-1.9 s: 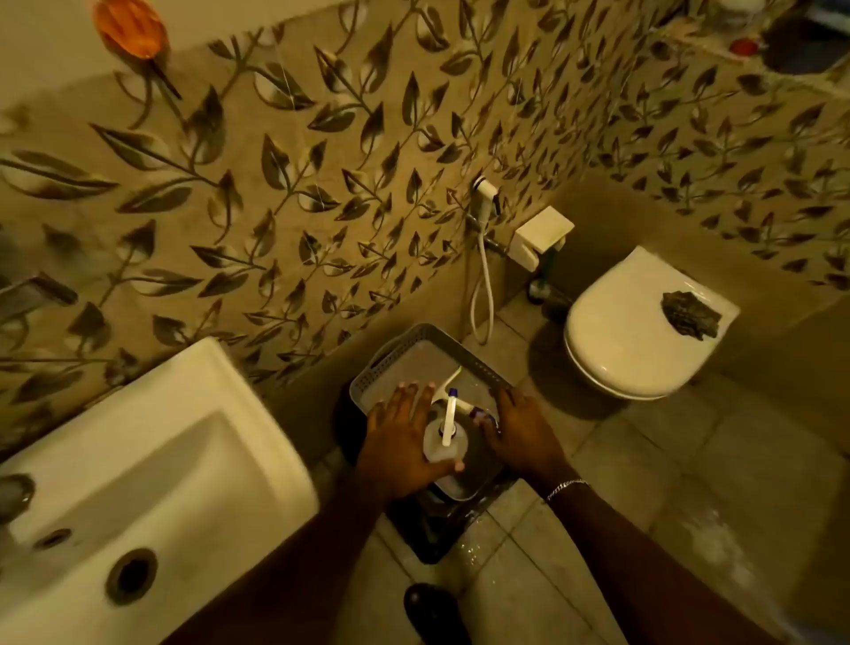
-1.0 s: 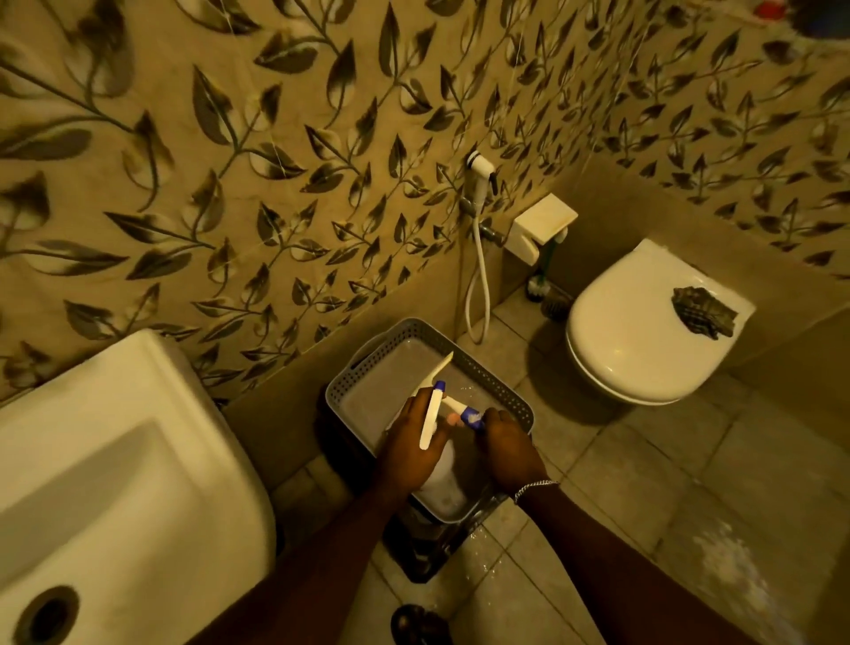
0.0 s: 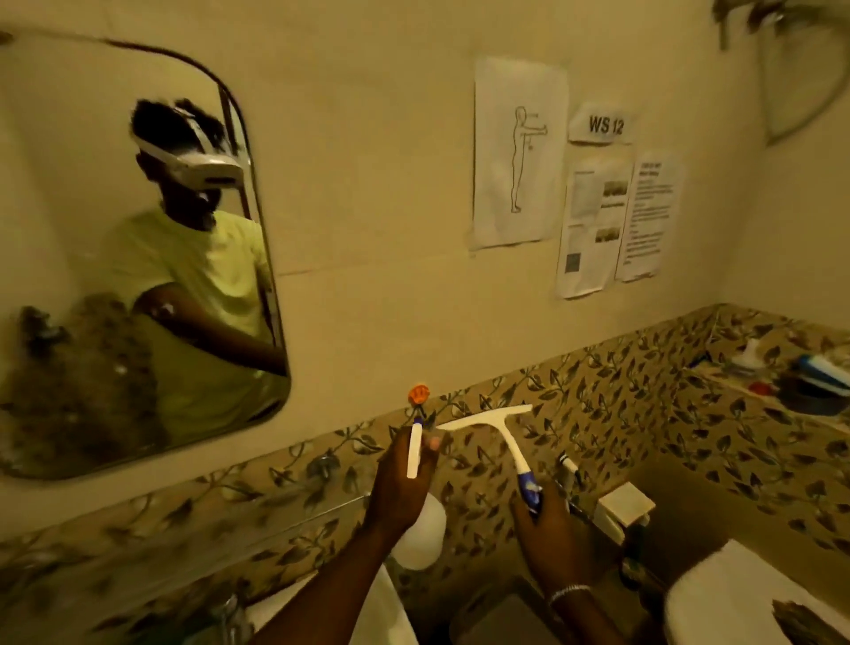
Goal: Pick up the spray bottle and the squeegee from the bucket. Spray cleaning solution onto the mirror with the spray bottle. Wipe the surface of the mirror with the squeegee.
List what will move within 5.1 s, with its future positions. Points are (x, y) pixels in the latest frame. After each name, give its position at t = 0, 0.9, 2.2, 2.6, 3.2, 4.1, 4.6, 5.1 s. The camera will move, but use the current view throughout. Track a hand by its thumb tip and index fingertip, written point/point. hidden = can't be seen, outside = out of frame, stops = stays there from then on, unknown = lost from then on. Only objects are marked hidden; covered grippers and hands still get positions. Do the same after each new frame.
white spray bottle: (418, 509) outside (8, 619) outside outside outside outside (28, 499)
white and blue squeegee: (513, 447) (253, 261) (185, 296) (180, 317) outside (20, 404) (101, 500) (227, 480)
left hand: (435, 442)/(431, 441) outside (28, 464)/(38, 496) (55, 517)/(70, 543) outside outside outside (43, 371)/(63, 375)
right hand: (518, 501)/(521, 501) (258, 339)/(268, 339) (202, 359)/(200, 375) (197, 384)/(194, 397) outside (19, 480)/(28, 484) (100, 562)/(109, 565) (222, 541)/(224, 535)

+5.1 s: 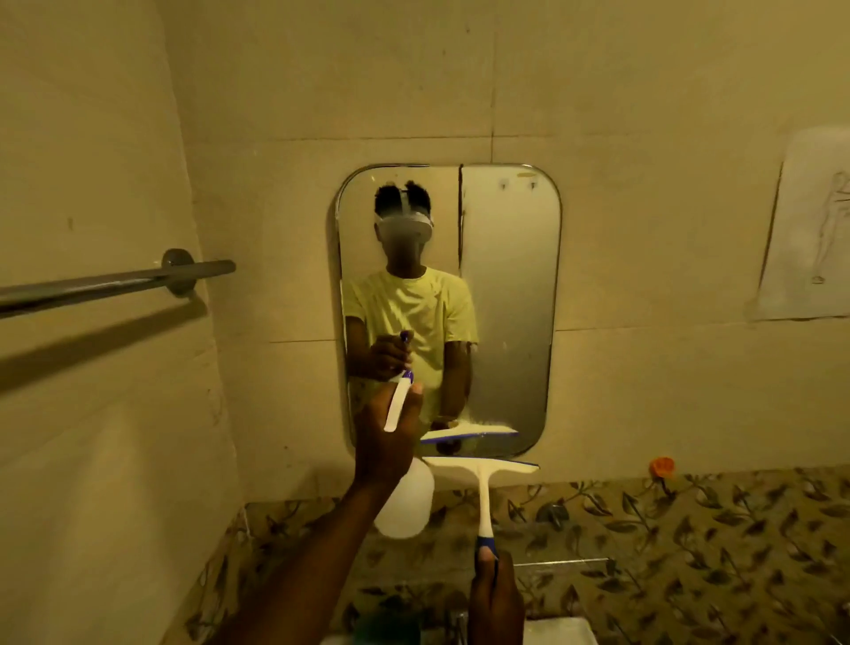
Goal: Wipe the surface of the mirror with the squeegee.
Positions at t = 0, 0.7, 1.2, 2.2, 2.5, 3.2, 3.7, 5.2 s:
white spray bottle: (402, 475) (447, 520) (433, 542) (402, 547) (394, 569) (417, 552) (421, 545) (360, 458)
white and blue squeegee: (485, 500) (571, 468) (537, 276) (474, 440) (491, 499) (538, 196) (525, 366) (427, 193)
left hand: (416, 386)/(418, 390) (463, 417)/(467, 439) (444, 440)/(447, 457) (411, 450)/(414, 461) (403, 470)/(407, 482) (429, 455)/(432, 471) (431, 454)/(431, 463) (370, 364)/(368, 365)
right hand: (481, 554)/(480, 549) (565, 520)/(546, 526) (534, 324)/(518, 337) (478, 485)/(467, 493) (495, 538)/(485, 550) (543, 221)/(529, 241) (533, 402)/(520, 421) (433, 221)/(431, 230)

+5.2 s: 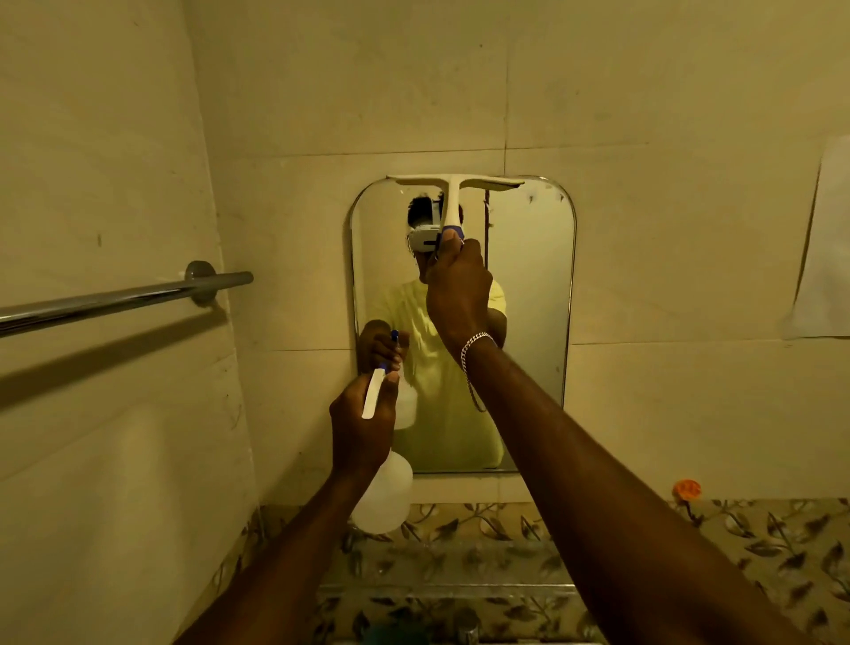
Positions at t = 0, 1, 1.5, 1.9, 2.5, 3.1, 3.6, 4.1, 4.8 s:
white spray bottle: (380, 468) (369, 477) (360, 495) (355, 486) (343, 481) (339, 501) (348, 507) (448, 496) (658, 559)
white and blue squeegee: (452, 206) (434, 354) (444, 518) (448, 380) (382, 269) (399, 469) (433, 512) (557, 444) (801, 537)
left hand: (392, 375)/(391, 375) (377, 394)/(376, 396) (369, 409)/(369, 412) (363, 397)/(363, 400) (347, 392)/(354, 399) (346, 408)/(351, 416) (357, 414)/(360, 419) (460, 410)/(462, 418) (679, 474)/(674, 491)
right hand: (457, 234)/(456, 243) (434, 397)/(426, 399) (444, 560)/(433, 572) (449, 422)/(433, 437) (385, 305)/(386, 312) (401, 516)/(396, 524) (436, 559)/(423, 567) (560, 500)/(543, 513) (808, 599)/(781, 600)

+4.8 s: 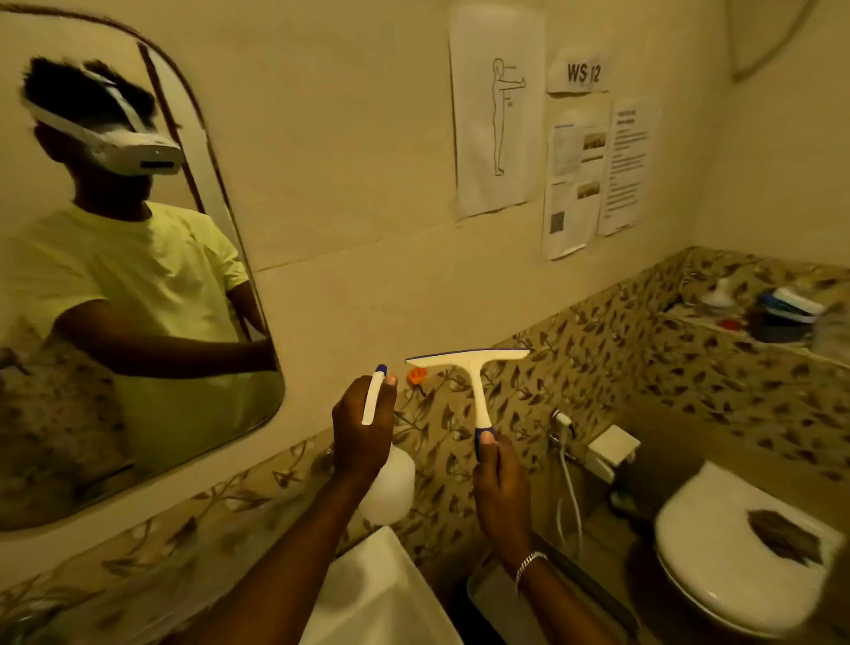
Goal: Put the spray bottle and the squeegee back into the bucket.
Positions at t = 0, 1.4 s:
white spray bottle: (384, 463) (549, 602)
white and blue squeegee: (478, 391) (564, 588)
left hand: (388, 378)/(391, 393) (559, 596)/(542, 575)
right hand: (486, 438)/(472, 447) (581, 613)/(584, 604)

